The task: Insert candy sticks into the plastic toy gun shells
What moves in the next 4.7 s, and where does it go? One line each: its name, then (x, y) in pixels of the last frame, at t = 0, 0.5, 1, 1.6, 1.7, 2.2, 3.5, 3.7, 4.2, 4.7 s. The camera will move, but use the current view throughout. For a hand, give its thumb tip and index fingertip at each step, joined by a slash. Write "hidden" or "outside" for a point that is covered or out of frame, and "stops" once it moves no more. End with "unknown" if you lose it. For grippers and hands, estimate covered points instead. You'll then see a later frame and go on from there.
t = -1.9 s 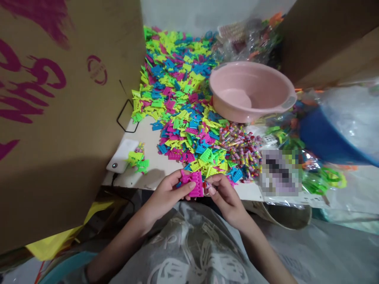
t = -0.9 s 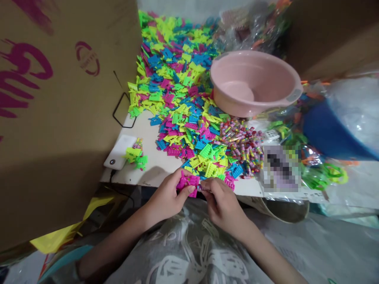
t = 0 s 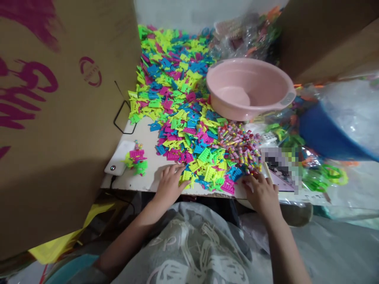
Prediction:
yellow toy gun shell: hidden (191, 172) (200, 185) (196, 190) (195, 190) (197, 191) (152, 163) stops
yellow toy gun shell: hidden (186, 205) (186, 205) (186, 205) (186, 205) hidden (180, 197) (180, 200) (199, 187) (200, 184)
wrapped candy stick: hidden (227, 192) (209, 192) (205, 195) (205, 194) (206, 197) (155, 153) stops
wrapped candy stick: hidden hidden hidden hidden hidden hidden hidden hidden (253, 169) (246, 190)
left hand: (185, 179)/(186, 169) (193, 174)/(187, 165) (203, 186)/(196, 180) (200, 188)/(190, 185) (199, 188)/(191, 184) (199, 192)/(188, 186) (174, 206)/(174, 200) (178, 203)/(180, 200) (203, 186)/(198, 183) (209, 185)/(201, 180)
right hand: (245, 182)/(244, 181) (230, 192)/(225, 190) (210, 195)/(208, 192) (209, 196)/(208, 197) (208, 196)/(208, 197) (208, 198)/(212, 202) (184, 199)/(181, 197) (184, 200)/(187, 200) (239, 169)/(241, 167) (229, 188)/(234, 187)

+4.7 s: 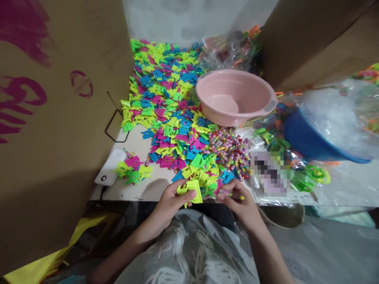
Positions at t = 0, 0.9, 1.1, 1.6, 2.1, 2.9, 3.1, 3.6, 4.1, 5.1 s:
yellow toy gun shell: (191, 191) (189, 195) (189, 197) (189, 203) (189, 207) (129, 160) (126, 156) (119, 146) stops
pink toy gun shell: hidden hidden hidden hidden hidden hidden hidden (182, 163) (185, 174) (187, 201)
wrapped candy stick: (233, 195) (207, 198) (205, 200) (206, 200) (205, 201) (140, 150) (131, 146) stops
wrapped candy stick: hidden hidden hidden hidden hidden hidden hidden (237, 170) (204, 187) (200, 203)
left hand: (200, 191)/(193, 186) (192, 196)/(194, 191) (193, 197)/(194, 195) (194, 201)/(195, 202) (195, 206)/(195, 206) (132, 162)/(135, 154) (130, 160)/(129, 150) (177, 167)/(175, 161) (183, 176)/(176, 176) (195, 201)/(191, 196)
right hand: (220, 193)/(226, 192) (203, 201)/(203, 198) (205, 201)/(202, 201) (209, 204)/(210, 212) (209, 207)/(211, 216) (235, 174)/(232, 169) (235, 169)/(231, 160) (229, 168)/(231, 165) (204, 188)/(201, 185) (203, 202)/(201, 206)

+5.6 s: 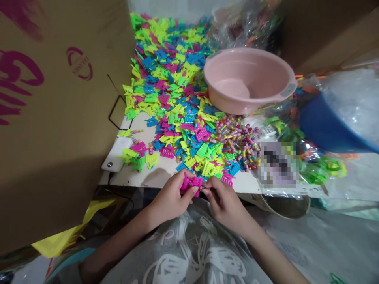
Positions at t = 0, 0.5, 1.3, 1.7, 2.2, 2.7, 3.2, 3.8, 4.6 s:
pink toy gun shell: (191, 185) (127, 154) (123, 146) stops
pink toy gun shell: (168, 151) (168, 151) (168, 153) (185, 175) (193, 186) (191, 190) (188, 184) (187, 192) (192, 197)
wrapped candy stick: (204, 187) (176, 168) (135, 140) stops
wrapped candy stick: hidden (253, 159) (234, 169) (203, 181) (204, 189) (204, 192) (200, 189) (202, 195) (204, 201)
left hand: (199, 187)/(194, 185) (136, 148)/(140, 140) (171, 156)/(168, 149) (188, 171)/(186, 164) (197, 182)/(192, 174) (198, 184)/(189, 176) (191, 182)/(186, 178) (193, 188)/(184, 183) (196, 193)/(190, 186)
right hand: (204, 189)/(206, 195) (243, 157)/(244, 153) (232, 168)/(236, 167) (205, 183)/(202, 182) (207, 191)/(202, 190) (208, 192)/(203, 194) (201, 191)/(200, 195) (203, 195)/(202, 198) (208, 201)/(207, 205)

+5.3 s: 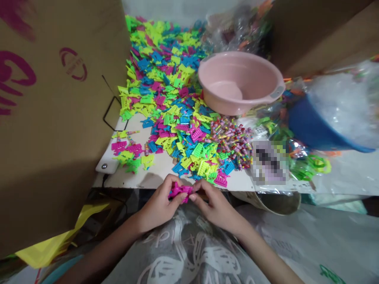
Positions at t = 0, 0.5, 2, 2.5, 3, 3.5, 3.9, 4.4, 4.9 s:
pink toy gun shell: (181, 192) (123, 149) (124, 149) (124, 149) (124, 149) (124, 149) hidden hidden hidden
blue toy gun shell: hidden hidden (188, 173) (190, 177) (190, 181) (189, 180) (119, 149) (107, 145) (107, 145)
wrapped candy stick: hidden (244, 154) (207, 177) (205, 182) (203, 187) (200, 184) hidden hidden hidden
wrapped candy stick: hidden hidden hidden hidden hidden hidden (246, 164) (243, 169) (245, 174)
left hand: (181, 189)/(178, 188) (125, 150)/(128, 143) (198, 177)/(191, 164) (200, 179)/(196, 169) (198, 183)/(195, 174) (194, 182)/(193, 176) (124, 146)/(129, 140) (149, 154)/(148, 148) (148, 153)/(152, 143)
right hand: (194, 192)/(195, 193) (240, 154)/(241, 151) (209, 177)/(205, 174) (209, 182)/(203, 182) (205, 186)/(202, 191) (198, 188)/(198, 192) (245, 164)/(243, 161) (237, 172)/(237, 167) (239, 174)/(239, 169)

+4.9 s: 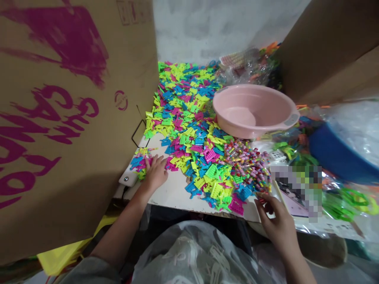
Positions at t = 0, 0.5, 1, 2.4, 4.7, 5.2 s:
pink toy gun shell: (171, 164) (182, 169) (190, 173) (179, 174) stops
wrapped candy stick: (263, 202) (227, 220) (218, 206) (219, 222) hidden hidden
left hand: (164, 169)/(169, 160) (183, 174)/(181, 161) (192, 186)/(188, 167) unknown
right hand: (256, 202)/(256, 195) (227, 218)/(225, 215) (216, 205)/(218, 206) (216, 221)/(220, 224) unknown

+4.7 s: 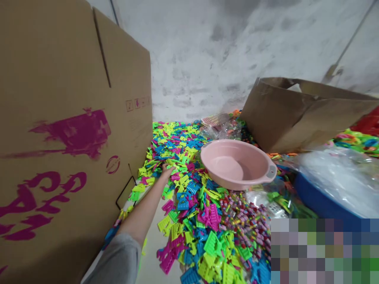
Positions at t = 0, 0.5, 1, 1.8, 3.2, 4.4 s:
pink toy gun shell: (171, 252) (171, 252) (173, 249) outside outside (126, 244)
left hand: (175, 163)/(174, 163) (200, 207)/(201, 187) (167, 256)/(168, 240) outside outside (133, 259)/(139, 238)

